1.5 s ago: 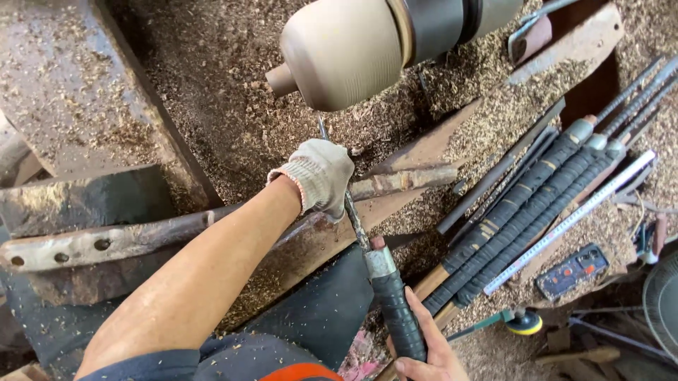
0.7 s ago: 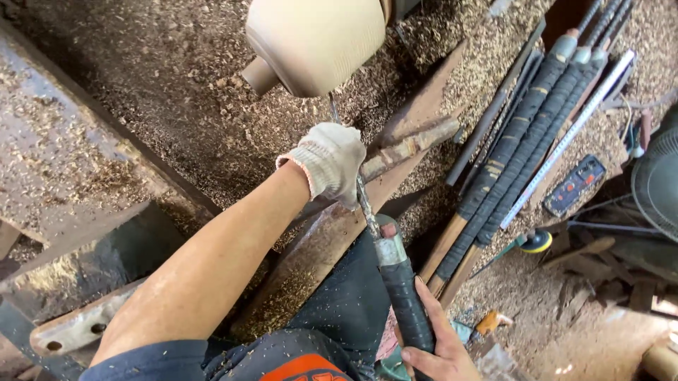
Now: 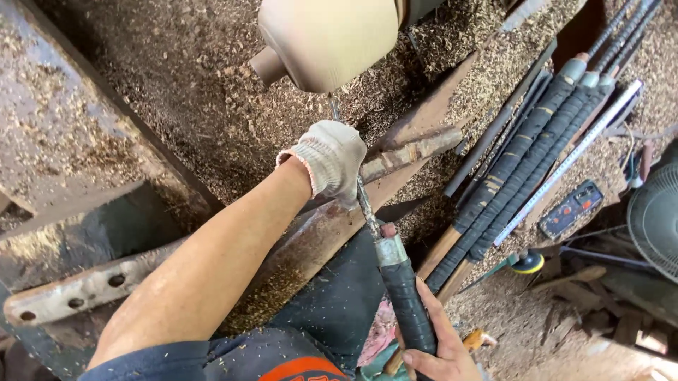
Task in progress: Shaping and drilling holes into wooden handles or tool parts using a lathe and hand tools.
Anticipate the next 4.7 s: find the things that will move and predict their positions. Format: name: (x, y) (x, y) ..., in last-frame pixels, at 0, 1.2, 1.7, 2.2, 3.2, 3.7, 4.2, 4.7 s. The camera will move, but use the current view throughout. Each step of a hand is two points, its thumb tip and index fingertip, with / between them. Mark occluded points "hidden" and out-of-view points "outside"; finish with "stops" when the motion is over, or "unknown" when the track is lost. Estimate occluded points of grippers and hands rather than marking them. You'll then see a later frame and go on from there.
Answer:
long turning chisel with black-wrapped handle: (390, 251) hidden hidden hidden (264, 277) (262, 270) (270, 270) (283, 273)
wooden tool rest bar on a block base: (297, 203) (261, 203) (122, 146) (108, 102) (162, 127) stops
left hand: (343, 202)/(335, 174) (259, 233)/(277, 178) (77, 169)/(97, 148) (27, 104)/(46, 72) (276, 151)/(308, 147) (285, 150)/(305, 136) (281, 152)/(297, 135) (275, 155)/(291, 134)

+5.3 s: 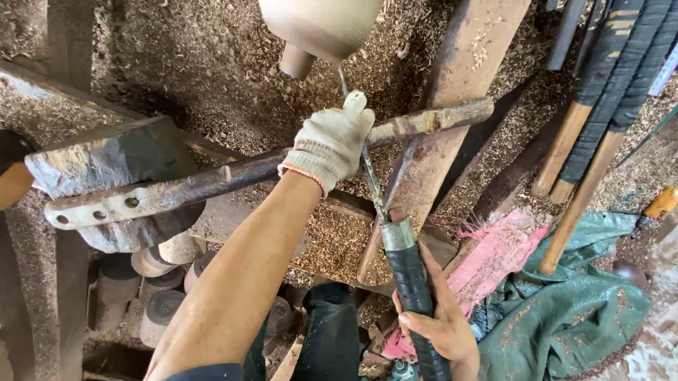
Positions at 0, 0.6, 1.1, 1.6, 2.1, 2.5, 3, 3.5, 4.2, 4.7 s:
long turning chisel with black-wrapped handle: (397, 235) (377, 238) (394, 234) (405, 231) (403, 232) (383, 235) (381, 235) (398, 231) (403, 228) (381, 235)
right hand: (402, 320)/(419, 245) (367, 317)/(396, 250) (396, 318)/(416, 245) (420, 312)/(426, 238) (412, 317)/(424, 238) (378, 319)/(402, 248) (375, 318)/(401, 246) (410, 313)/(418, 240) (420, 310)/(422, 236) (381, 319)/(401, 247)

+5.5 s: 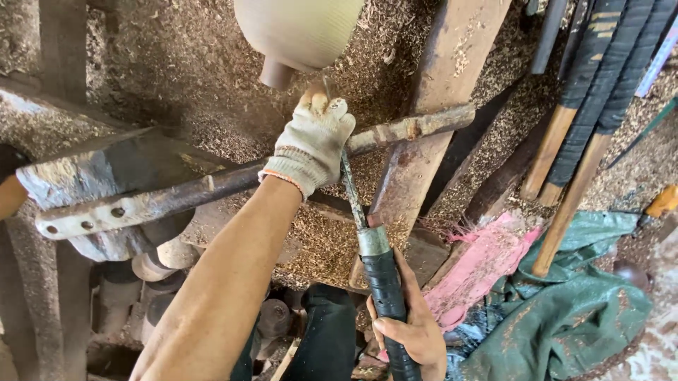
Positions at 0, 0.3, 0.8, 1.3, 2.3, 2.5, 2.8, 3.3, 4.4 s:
long turning chisel with black-wrapped handle: (373, 240) (383, 238) (391, 233) (377, 238) (375, 238) (381, 237) (387, 234) (385, 235) (360, 238)
left hand: (332, 150)/(339, 134) (332, 149)/(341, 134) (327, 153)/(335, 137) (329, 148)/(337, 135) (329, 152)/(339, 131) (330, 151)/(338, 132) (327, 155)/(335, 136) (324, 161)/(332, 137) (314, 158)/(327, 134)
right hand: (377, 322)/(395, 252) (397, 316)/(405, 245) (410, 309)/(412, 238) (387, 320)/(398, 246) (383, 320)/(395, 248) (394, 316)/(401, 244) (407, 309)/(407, 238) (400, 319)/(408, 240) (369, 318)/(381, 247)

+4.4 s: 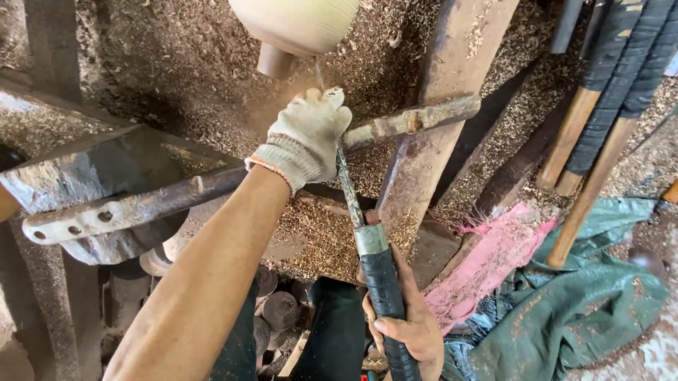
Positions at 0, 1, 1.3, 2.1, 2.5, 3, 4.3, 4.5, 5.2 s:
right hand: (382, 323)/(393, 247) (388, 321)/(394, 245) (367, 327)/(385, 250) (364, 325)/(383, 251) (391, 317)/(393, 241) (398, 311)/(398, 236) (360, 324)/(384, 252) (375, 321)/(390, 249) (397, 309)/(401, 238)

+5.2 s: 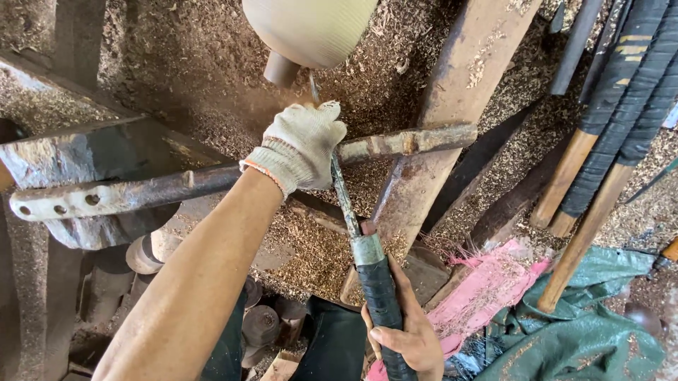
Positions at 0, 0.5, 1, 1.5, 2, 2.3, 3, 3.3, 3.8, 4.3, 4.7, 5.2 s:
long turning chisel with black-wrapped handle: (367, 250) (362, 253) (338, 258) (334, 254) (353, 253) (361, 251) (369, 247) (367, 247) (350, 253) (330, 255) (373, 282) (375, 252)
left hand: (314, 162)/(324, 147) (313, 163)/(321, 149) (316, 159)/(327, 145) (307, 156)/(323, 143) (314, 157)/(325, 144) (312, 155)/(322, 144) (315, 161)/(322, 146) (314, 160)/(321, 146) (314, 158)/(323, 147) (311, 156)/(332, 140) (331, 144)/(368, 122) (333, 149)/(338, 117)
right hand: (376, 331)/(389, 259) (362, 337)/(384, 262) (321, 343)/(359, 274) (311, 339)/(352, 273) (348, 338)/(374, 267) (364, 334)/(382, 262) (380, 326)/(392, 254) (375, 327)/(390, 255) (343, 338)/(372, 266) (313, 340)/(351, 278) outside/(414, 327) (391, 357)/(407, 279)

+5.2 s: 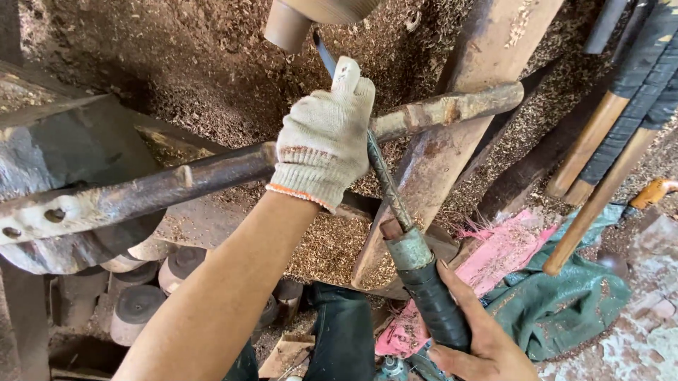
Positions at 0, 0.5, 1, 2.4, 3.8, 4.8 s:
long turning chisel with black-wrapped handle: (409, 250) (407, 248) (406, 248) (403, 249) (364, 258) hidden
left hand: (353, 135)/(360, 94) (352, 135)/(361, 95) (355, 134)/(363, 94) (353, 133)/(363, 93) (358, 120)/(378, 98) (287, 11)/outside
right hand: (431, 356)/(436, 270) (434, 348)/(434, 263) (430, 350)/(432, 263) (425, 351)/(431, 263) (347, 377)/(386, 302) (461, 148)/(469, 143)

